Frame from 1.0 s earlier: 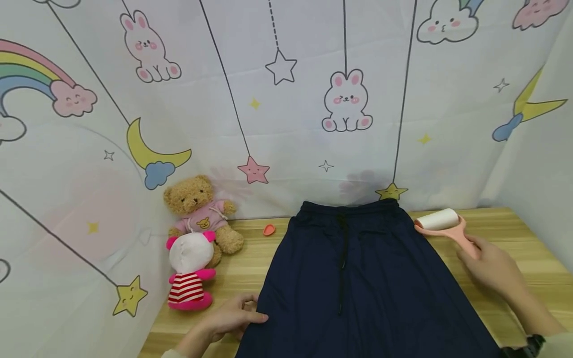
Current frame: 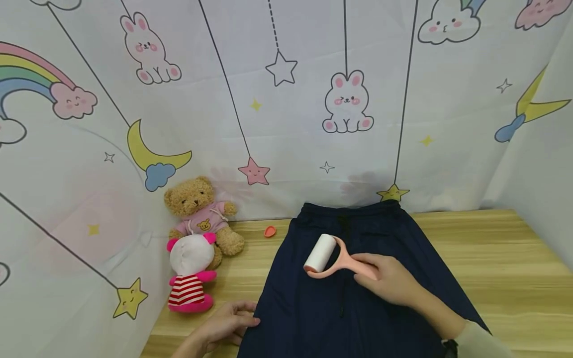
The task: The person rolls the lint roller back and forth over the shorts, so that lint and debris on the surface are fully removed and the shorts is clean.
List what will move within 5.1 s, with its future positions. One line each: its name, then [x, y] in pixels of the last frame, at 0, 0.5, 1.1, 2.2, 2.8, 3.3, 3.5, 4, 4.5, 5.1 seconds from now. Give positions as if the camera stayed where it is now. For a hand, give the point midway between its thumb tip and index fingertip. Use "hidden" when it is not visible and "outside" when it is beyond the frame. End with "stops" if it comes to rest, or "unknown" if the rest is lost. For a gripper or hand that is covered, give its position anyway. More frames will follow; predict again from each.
pink-handled lint roller: [343, 261] [303, 294] [291, 312] [329, 317] [369, 323] [379, 325] [375, 323] [353, 320] [328, 319] [302, 316]
right hand: [346, 264] [308, 296] [296, 313] [332, 317] [373, 321] [383, 323] [378, 322] [357, 319] [332, 317] [306, 315]

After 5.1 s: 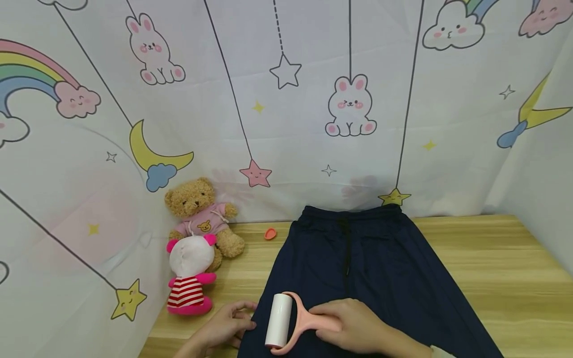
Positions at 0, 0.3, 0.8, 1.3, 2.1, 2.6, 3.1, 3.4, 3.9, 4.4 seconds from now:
pink-handled lint roller: [303, 320] [294, 321] [292, 316] [303, 281] [302, 268] [320, 269] [348, 272] [364, 273] [379, 273] [374, 272]
right hand: [307, 319] [298, 321] [297, 316] [305, 283] [304, 268] [322, 268] [351, 271] [367, 273] [383, 272] [377, 272]

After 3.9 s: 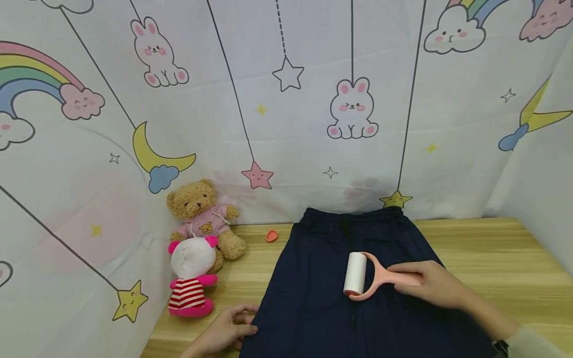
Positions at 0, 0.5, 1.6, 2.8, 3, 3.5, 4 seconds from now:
pink-handled lint roller: [381, 275] [376, 275] [322, 269] [313, 257] [315, 248] [314, 242] [325, 244]
right hand: [385, 275] [379, 274] [324, 269] [315, 257] [316, 250] [315, 242] [326, 244]

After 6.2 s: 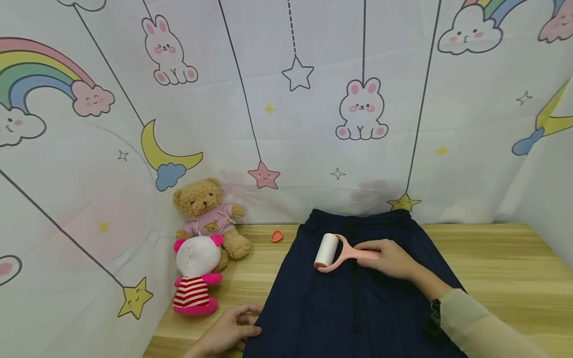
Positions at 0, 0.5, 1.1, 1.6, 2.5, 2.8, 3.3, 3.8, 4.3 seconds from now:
pink-handled lint roller: [347, 252] [324, 246] [319, 244] [332, 237] [390, 246] [389, 246] [414, 249] [450, 255] [477, 260]
right hand: [349, 252] [326, 246] [320, 244] [334, 239] [391, 246] [391, 246] [416, 248] [452, 255] [481, 262]

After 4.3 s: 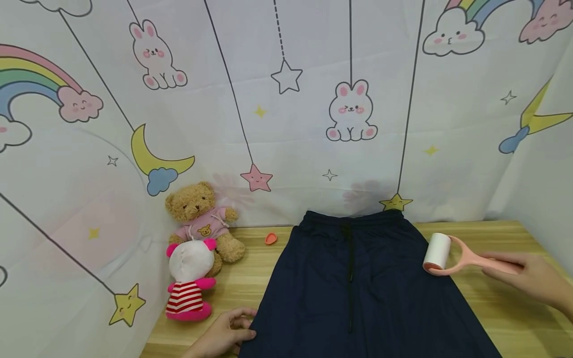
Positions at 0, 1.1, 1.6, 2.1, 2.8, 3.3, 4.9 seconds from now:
pink-handled lint roller: [468, 258] [424, 252] [393, 246] [385, 244] [395, 257] [396, 275] [478, 295]
right hand: [472, 259] [427, 252] [395, 246] [386, 245] [398, 256] [399, 273] [480, 291]

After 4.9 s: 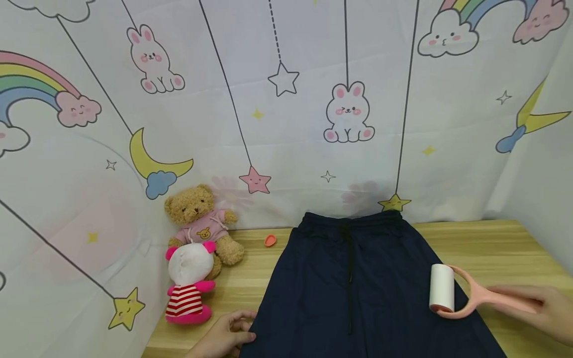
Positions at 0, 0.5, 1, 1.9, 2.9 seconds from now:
pink-handled lint roller: [477, 294] hidden hidden [406, 277] [410, 290]

